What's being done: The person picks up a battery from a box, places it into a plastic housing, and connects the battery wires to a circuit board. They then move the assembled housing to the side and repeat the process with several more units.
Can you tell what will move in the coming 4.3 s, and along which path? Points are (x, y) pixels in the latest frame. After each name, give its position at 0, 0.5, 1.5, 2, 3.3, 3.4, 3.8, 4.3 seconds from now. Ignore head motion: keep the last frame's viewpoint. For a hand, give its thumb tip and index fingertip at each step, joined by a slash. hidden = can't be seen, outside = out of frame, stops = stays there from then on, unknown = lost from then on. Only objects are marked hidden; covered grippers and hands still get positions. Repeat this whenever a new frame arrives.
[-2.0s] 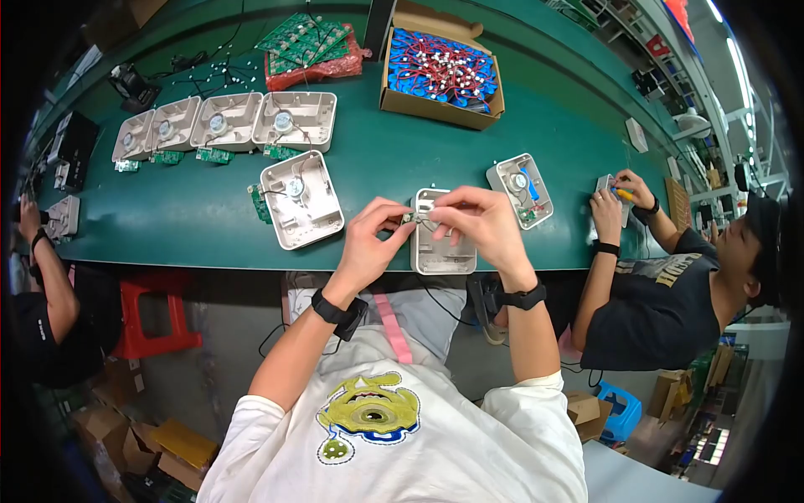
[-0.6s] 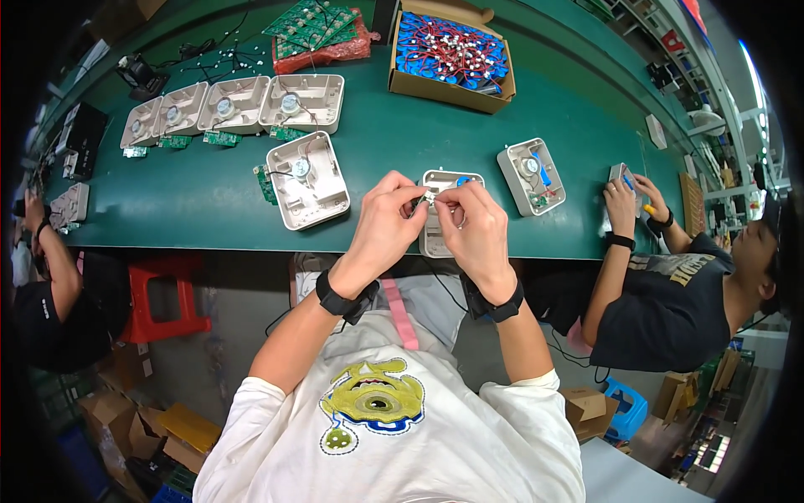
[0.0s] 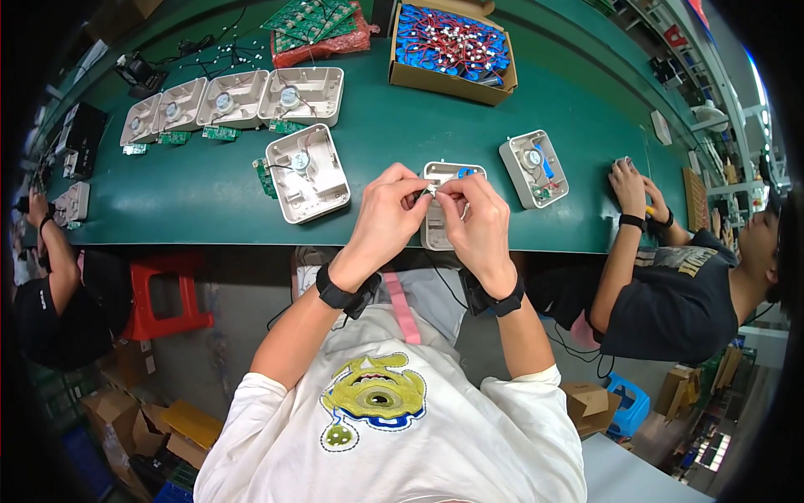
white plastic housing with speaker: (450, 206) (450, 206) (450, 206) (491, 174) (522, 162) stops
white plastic housing with speaker: (308, 172) (308, 172) (308, 172) (308, 172) (404, 217) (404, 218) (411, 221) (411, 221)
green circuit board: (422, 194) (424, 196) (419, 216) hidden (517, 186) stops
green circuit board: (265, 177) (265, 177) (265, 177) (265, 177) (363, 208) (364, 211) (372, 224) (372, 220)
left hand: (427, 197)/(428, 182) (426, 198)/(431, 183) (430, 194)/(430, 179) (422, 225)/(431, 196) (380, 215)/(372, 193) (381, 217)/(372, 197) (377, 209)/(374, 193) (376, 216)/(376, 201)
right hand: (441, 197)/(447, 194) (446, 195)/(450, 193) (445, 233)/(472, 192) (475, 214)/(500, 174) (441, 170)/(429, 159) (441, 170)/(431, 161) (451, 171)/(433, 167) (406, 219)/(402, 218)

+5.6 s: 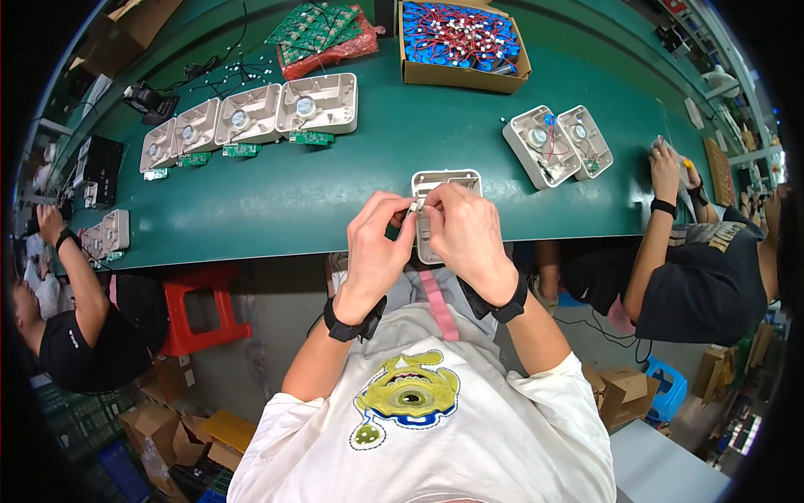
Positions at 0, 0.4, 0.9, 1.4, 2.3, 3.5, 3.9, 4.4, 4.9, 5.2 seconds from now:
white plastic housing with speaker: (445, 215) (445, 215) (445, 215) (445, 215) (445, 215) (445, 215) (445, 215) (445, 215) (445, 215) (463, 201)
blue battery with red wires: hidden hidden hidden (486, 60) (488, 196) hidden hidden (488, 202) (553, 124) (553, 124)
green circuit board: (410, 211) (410, 213) (394, 207) (399, 212) (429, 187) (435, 195) (435, 197) (431, 185) (458, 233) (486, 229)
left hand: (412, 216)/(412, 202) (413, 216)/(414, 204) (395, 205)/(393, 194) (397, 207)/(396, 198) (415, 191)/(415, 183) (426, 197)/(427, 184) (428, 201)/(430, 187) (420, 192)/(422, 178) (434, 213)/(427, 205) (458, 216)/(451, 210)
right hand: (435, 207)/(436, 206) (434, 207)/(433, 206) (485, 113)/(486, 111) (498, 43)/(497, 49) (482, 158)/(474, 154) (444, 197)/(443, 194) (443, 197)/(440, 198) (469, 212)/(477, 192) (454, 270)/(474, 230) (459, 262)/(483, 220)

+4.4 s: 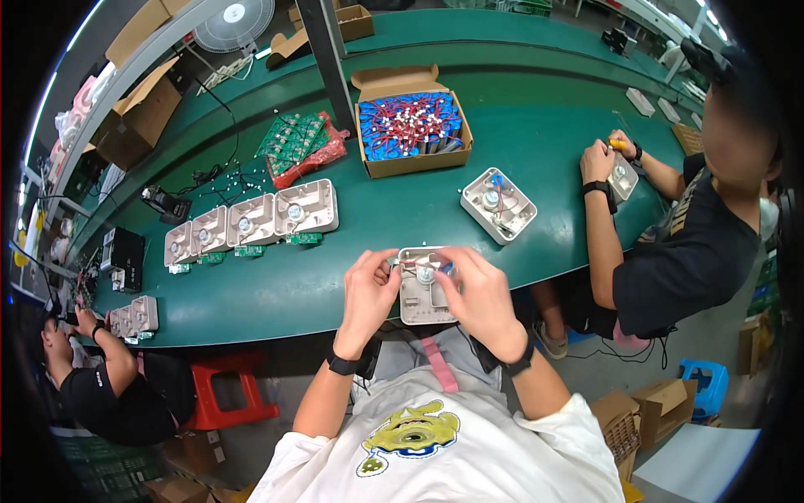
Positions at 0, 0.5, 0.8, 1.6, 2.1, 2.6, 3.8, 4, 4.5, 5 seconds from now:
white plastic housing with speaker: (427, 285) (427, 285) (436, 270) (485, 210) (493, 212) stops
white plastic housing with speaker: (305, 209) (305, 209) (305, 209) (305, 209) (316, 206) (389, 209) (458, 277) (451, 282) (440, 287) (434, 291)
white plastic housing with speaker: (251, 221) (251, 221) (251, 221) (251, 221) (251, 221) (322, 219) (377, 280) (371, 286) (361, 288) (346, 282)
white plastic housing with speaker: (210, 231) (210, 231) (210, 231) (210, 231) (210, 231) (264, 226) (328, 219) (356, 217) (383, 213) (380, 212)
white plastic housing with speaker: (180, 244) (180, 244) (180, 244) (180, 244) (189, 242) (221, 232) (267, 220) (288, 220) (308, 215) (310, 212)
blue battery with red wires: (445, 269) (496, 186) stops
green circuit board: (393, 265) (414, 302) (439, 294) hidden hidden (513, 228) stops
left hand: (398, 270)/(398, 258) (412, 286)/(406, 280) (433, 285)/(427, 281) (201, 260)/(202, 261) (220, 240)/(206, 226) (258, 238)/(244, 221) (299, 230)/(292, 209) (326, 228)/(318, 210) (352, 221)/(336, 202) (376, 324)/(368, 312)
right hand: (436, 280)/(440, 262) (438, 331)/(446, 293) (442, 323)/(453, 284) (496, 249)/(504, 215) (294, 254)/(280, 225) (364, 246)/(353, 230) (433, 312)/(418, 295) (425, 318)/(412, 302) (400, 326)/(392, 313) (471, 279)/(463, 261)

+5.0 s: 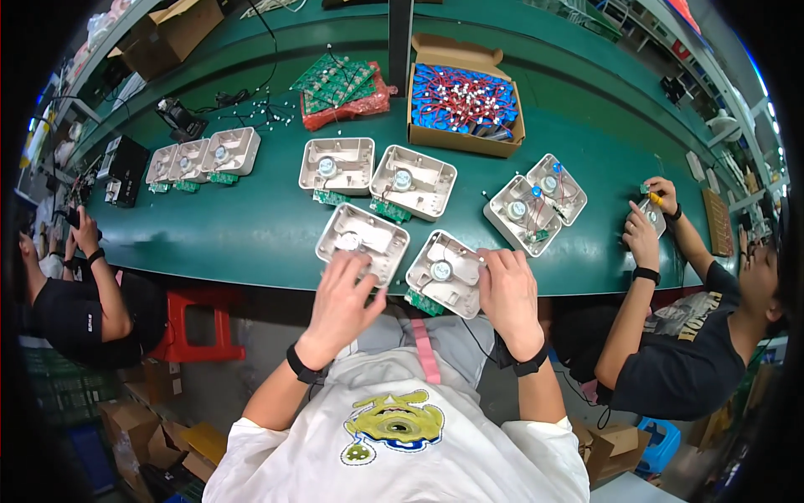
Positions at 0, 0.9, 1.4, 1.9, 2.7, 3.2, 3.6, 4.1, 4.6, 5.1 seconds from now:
blue battery with red wires: hidden hidden hidden hidden hidden hidden hidden (510, 199) (482, 260) (477, 261)
green circuit board: (423, 303) (412, 256) (420, 252) (419, 259) (421, 258) (419, 255) (418, 255) (421, 254) (425, 257) (429, 255)
left hand: (382, 293)/(377, 279) (417, 260)/(416, 244) (425, 257)/(425, 244) (424, 264)/(425, 249) (426, 262)/(429, 248) (425, 259)/(424, 242) (427, 259)/(426, 245) (426, 259)/(424, 246) (430, 261)/(428, 249) (433, 260)/(432, 247)
right hand: (486, 271)/(483, 252) (487, 248)/(482, 243) (481, 249)/(475, 248) (444, 259)/(445, 259) (444, 257)/(444, 255) (472, 211)/(470, 203) (510, 125)/(509, 121) (524, 168)/(519, 165) (489, 236)/(487, 229) (463, 250)/(458, 249)

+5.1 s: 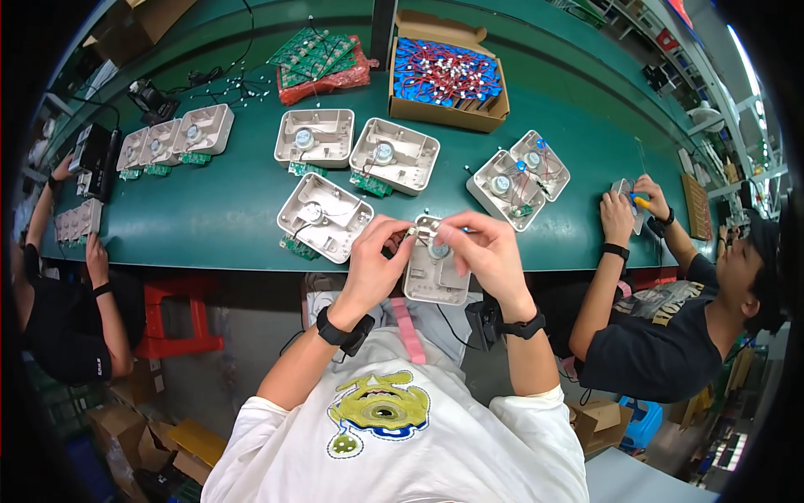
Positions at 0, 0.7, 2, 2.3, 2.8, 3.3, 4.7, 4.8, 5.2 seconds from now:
white plastic housing with speaker: (438, 260) (438, 260) (438, 260) (438, 260) (438, 260) (462, 220) (520, 180) stops
white plastic housing with speaker: (324, 218) (324, 218) (324, 218) (324, 218) (324, 218) (324, 218) (402, 253) stops
blue battery with red wires: (460, 239) (535, 180) stops
green circuit board: (408, 234) (415, 240) (417, 239) (419, 235) (415, 244) hidden (523, 186) stops
green circuit board: (299, 248) (299, 248) (299, 248) (299, 248) (299, 248) (299, 248) (358, 237) (361, 240) (359, 247)
left hand: (412, 239)/(411, 226) (412, 246)/(418, 229) (415, 241)/(421, 228) (417, 237)/(424, 226) (423, 241)/(421, 231) (441, 255)/(444, 236) (371, 241)/(361, 212) (375, 242)/(365, 215) (363, 236)/(363, 221)
right hand: (446, 228)/(441, 227) (434, 244)/(435, 242) (433, 237)/(435, 235) (435, 234)/(435, 232) (420, 308)/(435, 286) (439, 270)/(456, 249) (447, 213)/(444, 213) (445, 208)/(441, 205) (434, 216)/(425, 210)

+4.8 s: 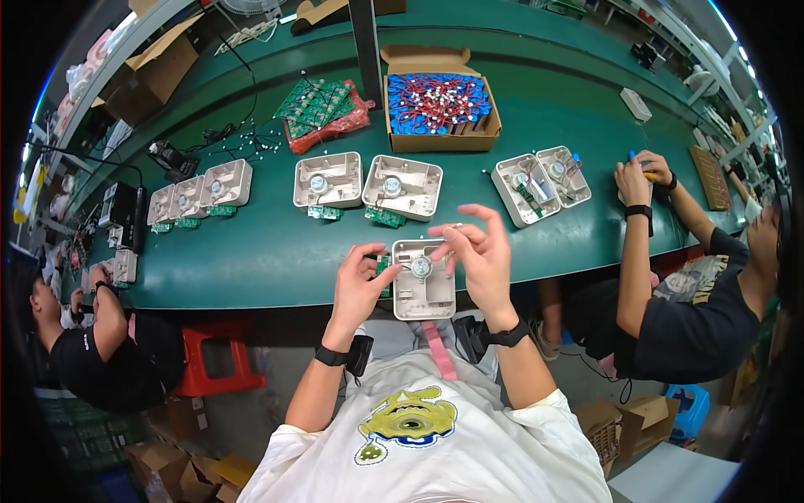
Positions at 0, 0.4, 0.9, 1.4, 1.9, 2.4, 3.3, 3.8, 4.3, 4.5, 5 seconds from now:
left hand: (396, 270)/(384, 246) (384, 266)/(383, 252) (385, 266)/(387, 255) (391, 273)/(391, 261) (391, 274)/(392, 264) (386, 266)/(385, 252) (389, 269)/(387, 253) (386, 268)/(384, 253) stops
right hand: (452, 229)/(448, 227) (442, 237)/(434, 234) (435, 244)/(429, 244) (406, 270)/(411, 267) (406, 265)/(411, 264) (471, 139)/(470, 139) (465, 119)/(467, 117) (481, 91)/(482, 89) (487, 96)/(487, 94) (476, 121)/(479, 122) (497, 83)/(492, 83)

